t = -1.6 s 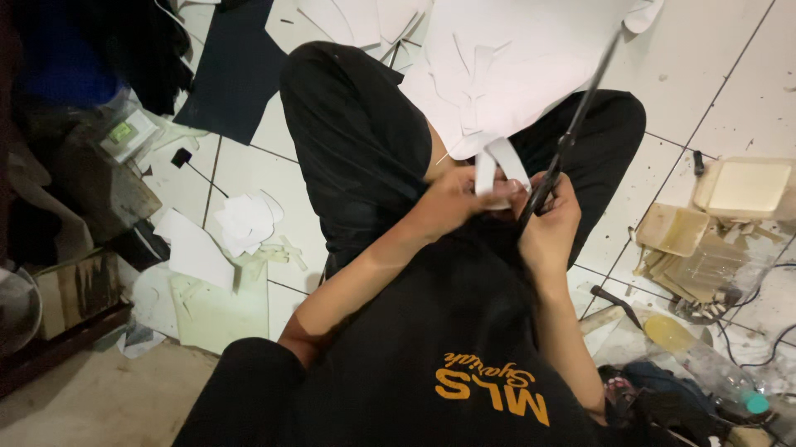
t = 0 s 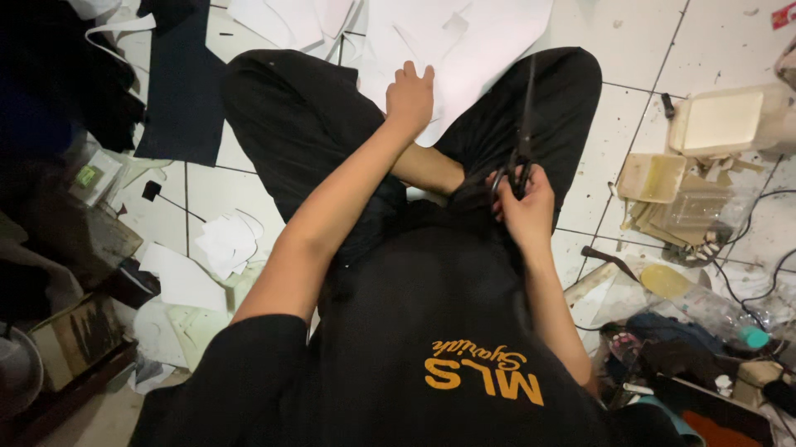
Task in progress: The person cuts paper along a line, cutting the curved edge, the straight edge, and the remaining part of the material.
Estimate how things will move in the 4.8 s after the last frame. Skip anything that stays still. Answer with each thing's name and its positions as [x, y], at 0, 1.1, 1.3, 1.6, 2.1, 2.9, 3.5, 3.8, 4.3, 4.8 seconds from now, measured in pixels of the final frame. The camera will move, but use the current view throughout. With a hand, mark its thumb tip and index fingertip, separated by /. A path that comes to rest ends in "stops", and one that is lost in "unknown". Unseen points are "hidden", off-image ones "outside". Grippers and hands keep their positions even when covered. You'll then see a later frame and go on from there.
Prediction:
large black scissors: [522, 149] [581, 204] [628, 212] [639, 221] [706, 235] [640, 204] [532, 257] [538, 254] [532, 210] [535, 215]
large white paper sheet: [454, 50] [618, 159] [687, 204] [522, 153] [545, 144] [546, 125] [552, 117] [542, 113] [551, 122] [552, 132]
right hand: [503, 185]/[512, 185] [558, 213]/[563, 221] [612, 229]/[591, 234] [624, 221]/[604, 224] [626, 221]/[649, 233] [603, 201]/[612, 212] [524, 289]/[531, 280] [534, 284]/[517, 278] [533, 237]/[507, 249] [543, 245]/[507, 253]

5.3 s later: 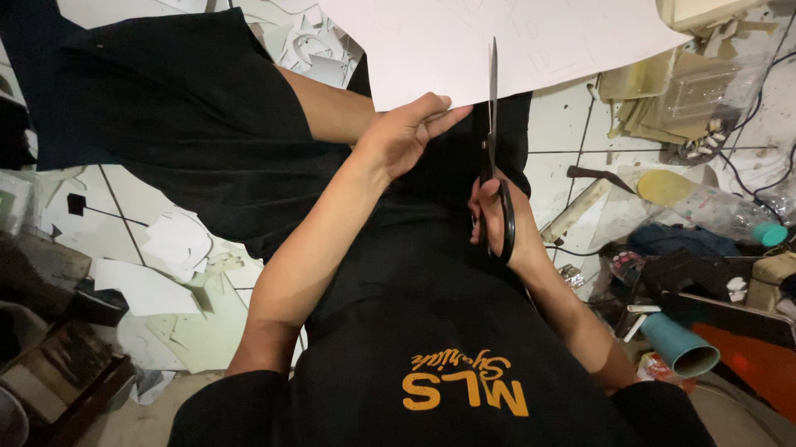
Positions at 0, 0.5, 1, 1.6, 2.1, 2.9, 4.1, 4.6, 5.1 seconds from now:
large black scissors: [490, 151] [484, 143] [475, 150] [476, 163] [437, 141] [429, 147] [431, 128] [410, 59] [403, 60]
large white paper sheet: [498, 43] [490, 50] [479, 54] [461, 65] [445, 75] [441, 74] [451, 38] [446, 58] [442, 53]
left hand: [451, 115]/[438, 99] [442, 126]/[434, 110] [435, 132]/[427, 117] [376, 118]/[362, 86] [367, 137]/[368, 99] [369, 152]/[373, 117] [370, 99]/[374, 89] [347, 93]/[339, 59] [350, 103]/[351, 70]
right hand: [490, 185]/[472, 212] [489, 174]/[467, 209] [476, 173]/[462, 215] [520, 179]/[478, 229] [464, 156]/[433, 195] [432, 162]/[450, 214] [472, 143]/[426, 187] [435, 170]/[438, 201] [427, 155]/[421, 182]

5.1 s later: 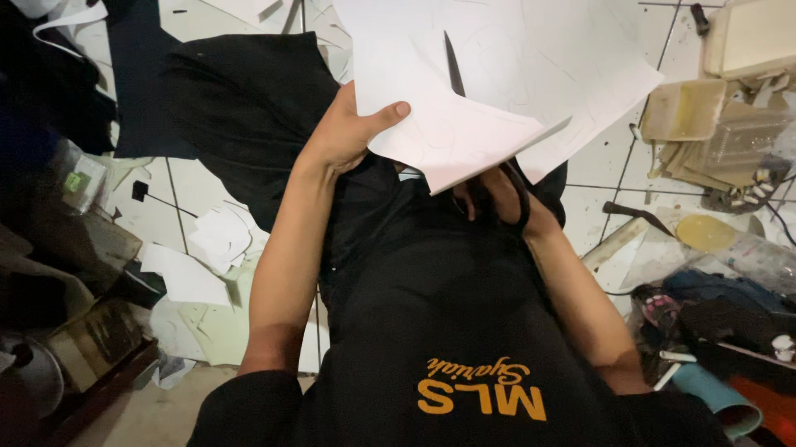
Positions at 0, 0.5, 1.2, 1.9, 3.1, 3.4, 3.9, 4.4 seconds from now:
large black scissors: [458, 81] [452, 85] [439, 115] [441, 139] [460, 139] [457, 142] [478, 113] [576, 37]
large white paper sheet: [498, 75] [496, 73] [510, 57] [510, 61] [491, 76] [470, 74] [343, 3] [343, 3]
white paper piece with pencil outlines: hidden hidden hidden hidden hidden hidden [355, 160] [392, 105]
left hand: [408, 113]/[410, 85] [414, 119]/[411, 87] [367, 46]/[360, 27] [379, 51]/[376, 32] [355, 90]/[338, 143] [349, 96]/[332, 143] [368, 128]/[327, 126] [434, 341]/[463, 249]
right hand: [470, 169]/[460, 195] [447, 178]/[434, 197] [429, 181]/[429, 187] [435, 175]/[434, 189] [485, 212]/[460, 196] [467, 217]/[466, 206] [472, 204]/[450, 185] [437, 144]/[478, 117]

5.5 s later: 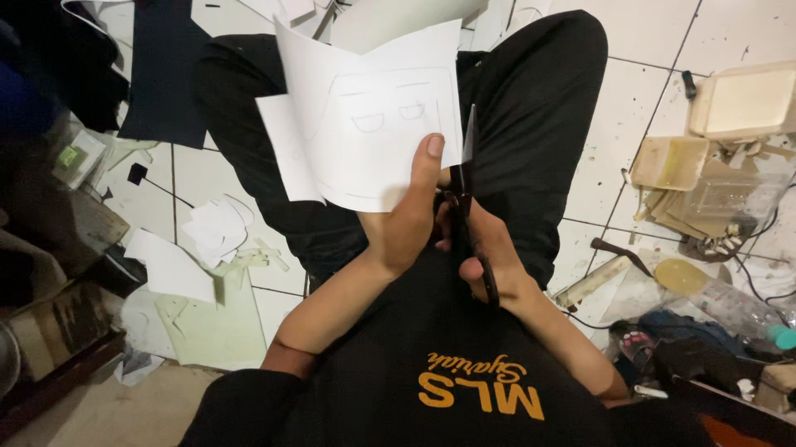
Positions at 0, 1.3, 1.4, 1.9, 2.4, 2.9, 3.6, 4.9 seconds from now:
large black scissors: [463, 192] [469, 201] [474, 206] [478, 220] [552, 155] [550, 175] [523, 183] [594, 161]
white paper piece with pencil outlines: [371, 124] [391, 131] [400, 140] [419, 143] [431, 158] [391, 148] [423, 188] [472, 177]
left hand: [455, 155]/[399, 115] [459, 164]/[422, 125] [462, 170]/[431, 133] [474, 186]/[448, 143] [418, 229]/[428, 187] [389, 155]/[372, 125] [451, 160]/[403, 176] [444, 194]/[427, 107]
right hand: [470, 283]/[430, 225] [468, 275]/[451, 248] [471, 272]/[455, 242] [467, 259]/[461, 255] [474, 217]/[503, 204] [540, 236]/[518, 222] [509, 240]/[482, 215] [512, 157]/[539, 146]

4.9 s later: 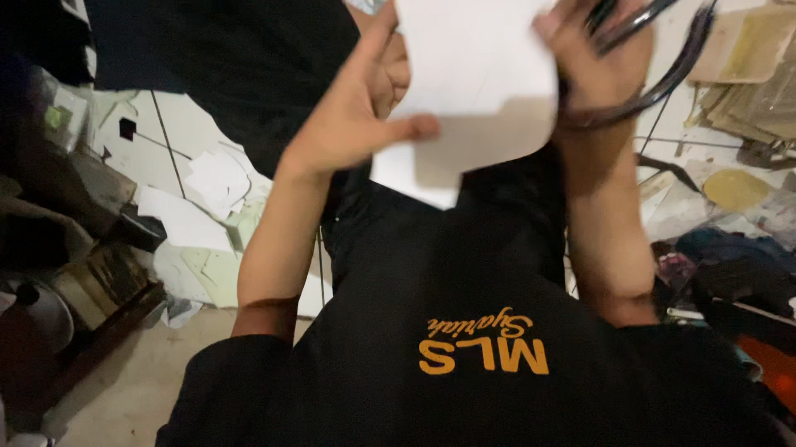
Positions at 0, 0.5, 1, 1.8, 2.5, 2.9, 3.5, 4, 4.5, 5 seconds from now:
large black scissors: [641, 43] [580, 83] [541, 101] [495, 149] [500, 151] [497, 153] [493, 157] [493, 145] [496, 151] [481, 171]
white paper piece with pencil outlines: [473, 87] [432, 73] [405, 54] [421, 58] [428, 46] [422, 47] [414, 51] [425, 46] [422, 50] [411, 56]
left hand: [437, 114]/outside [426, 83]/[398, 13] [406, 54]/[355, 24] [430, 88]/outside [439, 82]/outside [438, 87]/outside [435, 93]/outside [450, 119]/outside [433, 111]/outside [405, 100]/outside
right hand: [525, 52]/[563, 32] [486, 125]/[528, 101] [535, 173]/[500, 132] [515, 232]/[465, 194] [516, 243]/[470, 192] [508, 244]/[482, 207] [493, 237]/[487, 220] [493, 224]/[477, 200] [488, 225]/[489, 217] [516, 248]/[484, 235]

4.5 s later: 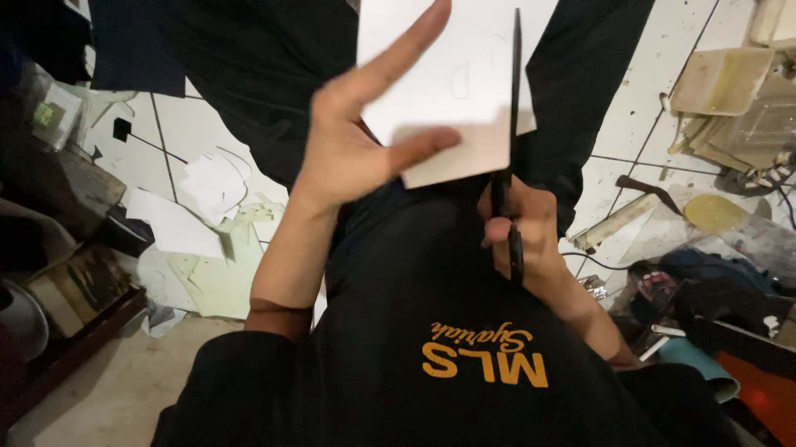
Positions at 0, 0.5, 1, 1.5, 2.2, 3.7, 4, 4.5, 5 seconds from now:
large black scissors: [507, 171] [492, 189] [497, 188] [507, 201] [512, 184] [511, 185] [516, 190] [523, 191] [531, 193]
white paper piece with pencil outlines: [450, 77] [442, 82] [471, 81] [484, 81] [512, 55] [499, 61] [507, 57] [516, 86] [523, 83]
left hand: [456, 133]/[430, 25] [431, 122]/[424, 6] [458, 133]/outside [466, 153]/[490, 3] [472, 138]/outside [468, 142]/outside [463, 122]/outside [457, 142]/outside [473, 140]/outside
right hand: [502, 241]/[496, 233] [527, 264]/[490, 250] [531, 266]/[498, 236] [553, 281]/[500, 251] [543, 272]/[501, 232] [548, 272]/[524, 239] [552, 273]/[533, 251] [567, 272]/[482, 229] [573, 272]/[506, 228]

